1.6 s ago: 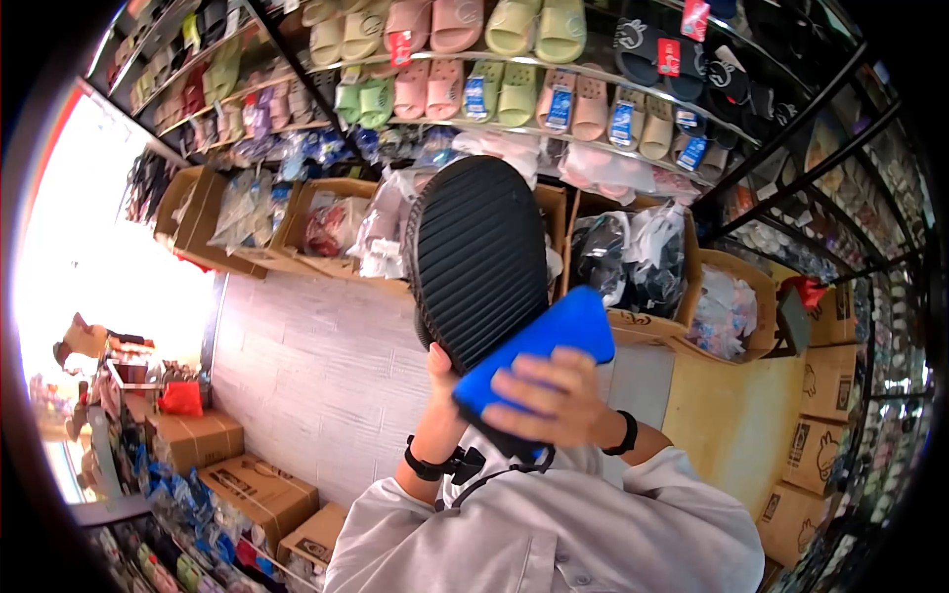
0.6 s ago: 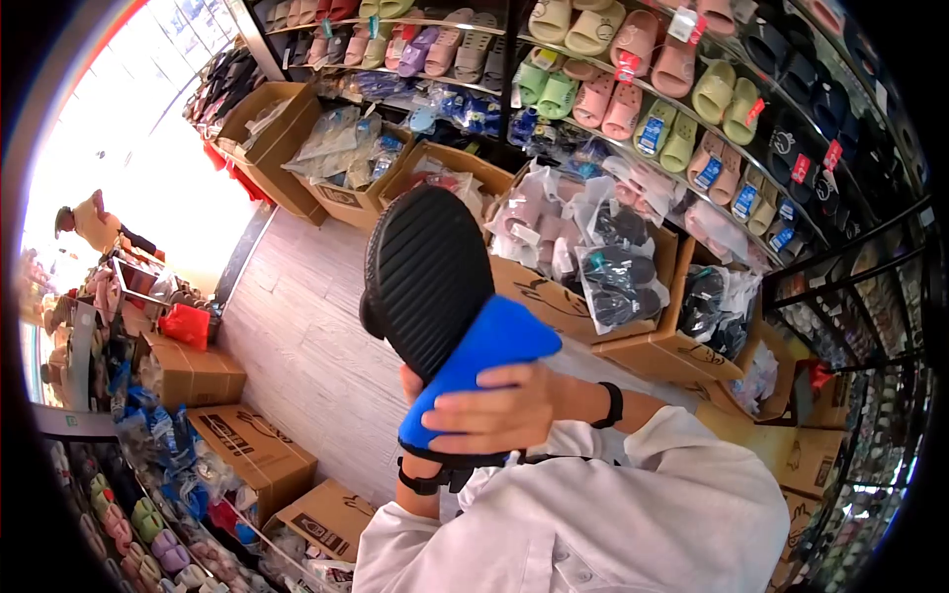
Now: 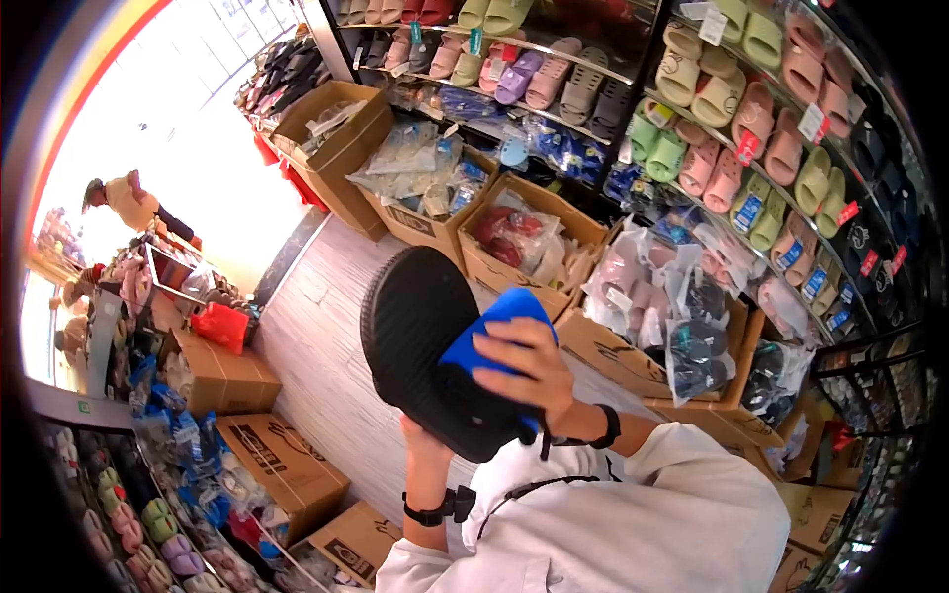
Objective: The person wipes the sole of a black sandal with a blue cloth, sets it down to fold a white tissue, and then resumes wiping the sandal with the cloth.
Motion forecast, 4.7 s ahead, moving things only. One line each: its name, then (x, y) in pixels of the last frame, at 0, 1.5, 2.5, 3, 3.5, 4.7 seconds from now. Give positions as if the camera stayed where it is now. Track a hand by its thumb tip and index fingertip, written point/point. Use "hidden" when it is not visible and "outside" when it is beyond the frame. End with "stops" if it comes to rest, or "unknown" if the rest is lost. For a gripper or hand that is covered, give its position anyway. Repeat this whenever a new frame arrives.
black sandal with ribbed sole: (430, 353) (414, 123) (494, 71) (522, 71) (563, 85) (580, 106)
folded blue cloth: (501, 353) (362, 141) (485, 102) (538, 93) (589, 69) (546, 129)
left hand: (376, 418)/(420, 354) (374, 130)/(407, 137) (472, 74)/(486, 61) (493, 53)/(533, 62) (532, 62)/(572, 89) (553, 77)/(586, 118)
right hand: (489, 404)/(467, 391) (340, 156)/(333, 140) (462, 117)/(456, 97) (520, 105)/(521, 84) (578, 74)/(598, 59) (519, 136)/(512, 117)

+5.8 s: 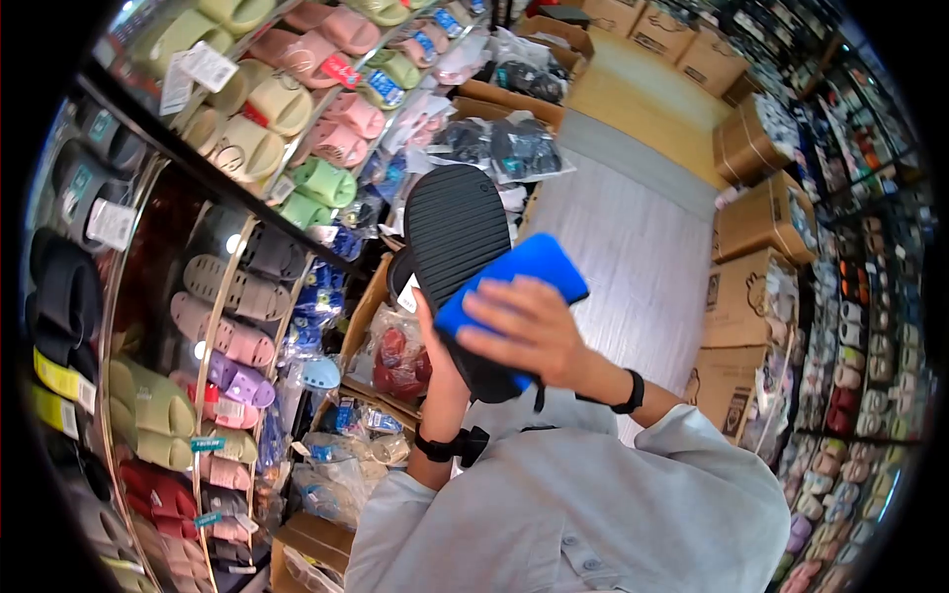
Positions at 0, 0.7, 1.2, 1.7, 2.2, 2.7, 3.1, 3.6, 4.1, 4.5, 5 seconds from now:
black sandal with ribbed sole: (463, 264) (582, 185) (645, 160) (657, 100) (659, 43) (640, 26) (642, 4) outside outside outside outside
folded blue cloth: (512, 307) (612, 229) (717, 129) (711, 67) (673, 46) (661, 25) (666, 5) outside outside outside outside
left hand: (408, 290)/(462, 264) (525, 189)/(574, 183) (606, 137)/(640, 143) (631, 79)/(656, 88) (636, 30)/(659, 37) (618, 17)/(627, 19) outside outside outside unknown
right hand: (500, 349)/(468, 335) (595, 265)/(577, 246) (704, 140)/(703, 115) (702, 74)/(697, 55) (670, 51)/(662, 39) (660, 28)/(651, 21) (667, 10)/(661, 1) outside outside outside outside

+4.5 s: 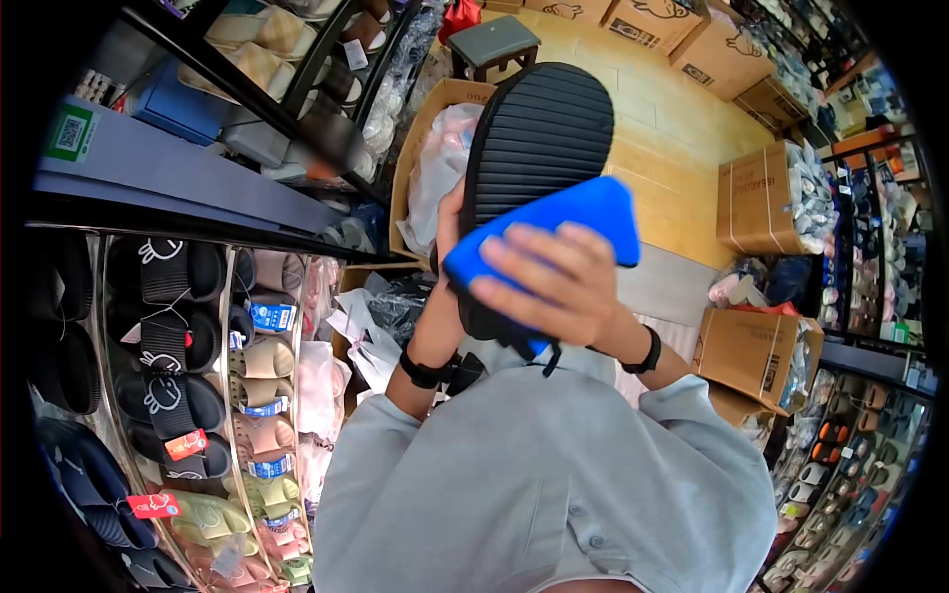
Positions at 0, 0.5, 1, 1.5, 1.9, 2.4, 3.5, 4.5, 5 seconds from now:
black sandal with ribbed sole: (565, 202) (529, 201) (496, 201) (496, 223) (530, 200) (586, 187) (645, 125) (583, 144) (573, 163)
folded blue cloth: (541, 256) (514, 243) (539, 264) (555, 255) (557, 282) (671, 257) (730, 99) (674, 110) (668, 132)
right hand: (520, 288)/(488, 268) (489, 277)/(454, 255) (511, 289)/(486, 265) (529, 272)/(507, 239) (533, 316)/(508, 302) (647, 292)/(641, 273) (719, 108)/(715, 79) (650, 125)/(641, 86) (642, 143)/(643, 102)

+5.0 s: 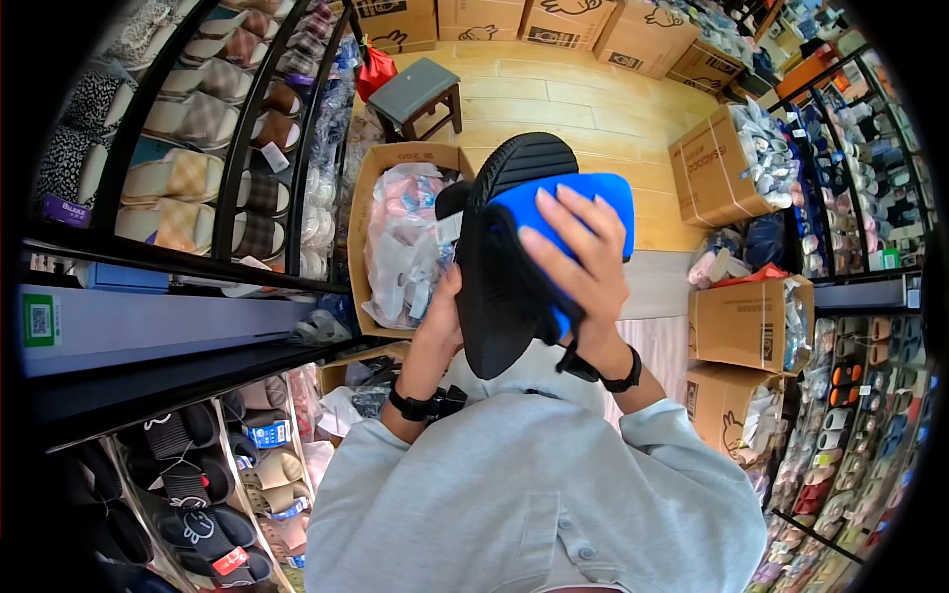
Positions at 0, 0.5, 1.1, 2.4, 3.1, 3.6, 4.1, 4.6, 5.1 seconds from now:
black sandal with ribbed sole: (486, 264) (497, 233) (521, 225) (521, 251) (475, 251) (478, 251) (495, 263) stops
folded blue cloth: (559, 249) (559, 278) (573, 295) (598, 270) (523, 335) (499, 344) (513, 349) (537, 332) (543, 316)
left hand: (450, 261)/(496, 240) (453, 291)/(500, 234) (483, 268)/(504, 210) (490, 306)/(505, 211) (448, 335)/(453, 260) (438, 348)/(441, 274) (452, 308)/(459, 271) (461, 304)/(480, 261) (458, 340)/(478, 270)
right hand: (533, 267)/(520, 228) (531, 308)/(519, 282) (558, 310)/(549, 294) (572, 281)/(594, 238) (497, 373)/(463, 370) (475, 385)/(444, 386) (487, 379)/(461, 377) (511, 359)/(495, 349) (518, 348)/(496, 336)

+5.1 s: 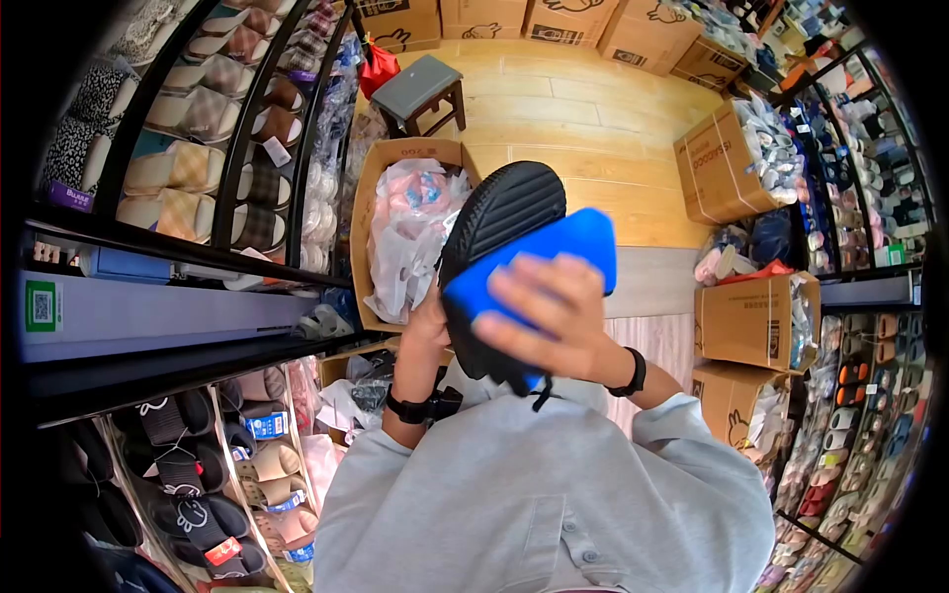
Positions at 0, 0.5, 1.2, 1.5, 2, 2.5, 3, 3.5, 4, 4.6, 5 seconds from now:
black sandal with ribbed sole: (491, 245) (511, 236) (496, 259) (501, 244) (504, 250) (486, 268) (477, 256) hidden hidden hidden hidden
folded blue cloth: (531, 291) (525, 294) (568, 233) (539, 289) (558, 283) (567, 248) (548, 258) (536, 271) (522, 284) (544, 260) (529, 273)
left hand: (448, 321)/(472, 255) (483, 267)/(470, 231) (470, 304)/(487, 215) (494, 306)/(490, 209) (488, 315)/(497, 225) (457, 302)/(481, 220) (458, 312)/(477, 213) unknown
right hand: (506, 326)/(480, 310) (498, 325)/(467, 337) (532, 256)/(550, 206) (515, 322)/(495, 332) (528, 318)/(524, 315) (530, 281)/(550, 235) (519, 291)/(507, 265) (509, 304)/(488, 296) (497, 317)/(471, 321) (520, 293)/(505, 278) (508, 305)/(486, 298)

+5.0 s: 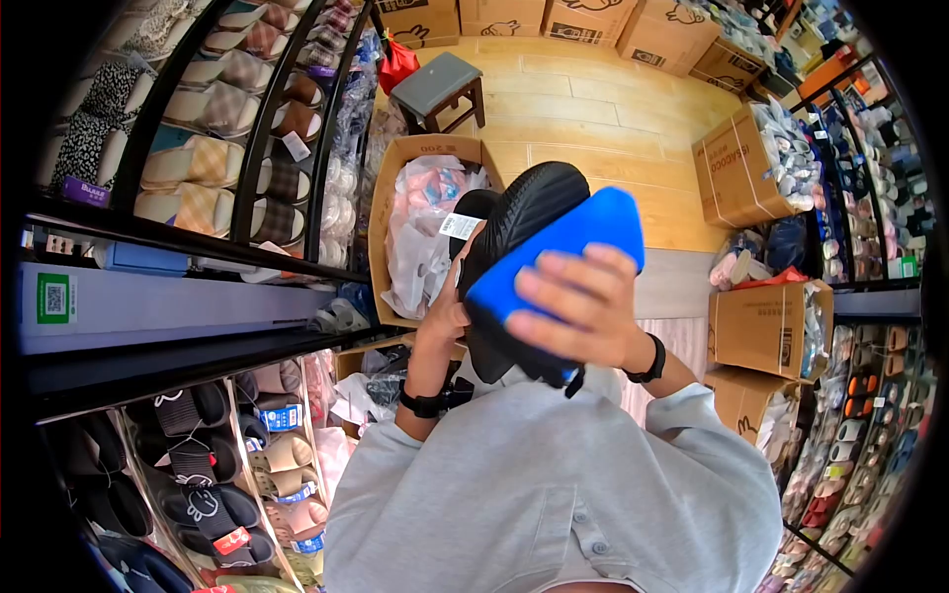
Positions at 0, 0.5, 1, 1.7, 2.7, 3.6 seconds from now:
folded blue cloth: (553, 282) (551, 287) (573, 275) (555, 294) (579, 280) (559, 295)
right hand: (532, 311)/(511, 305) (531, 321)/(509, 313) (547, 301)/(542, 276) (534, 329)/(507, 329) (552, 309)/(543, 295) (538, 326)/(519, 319)

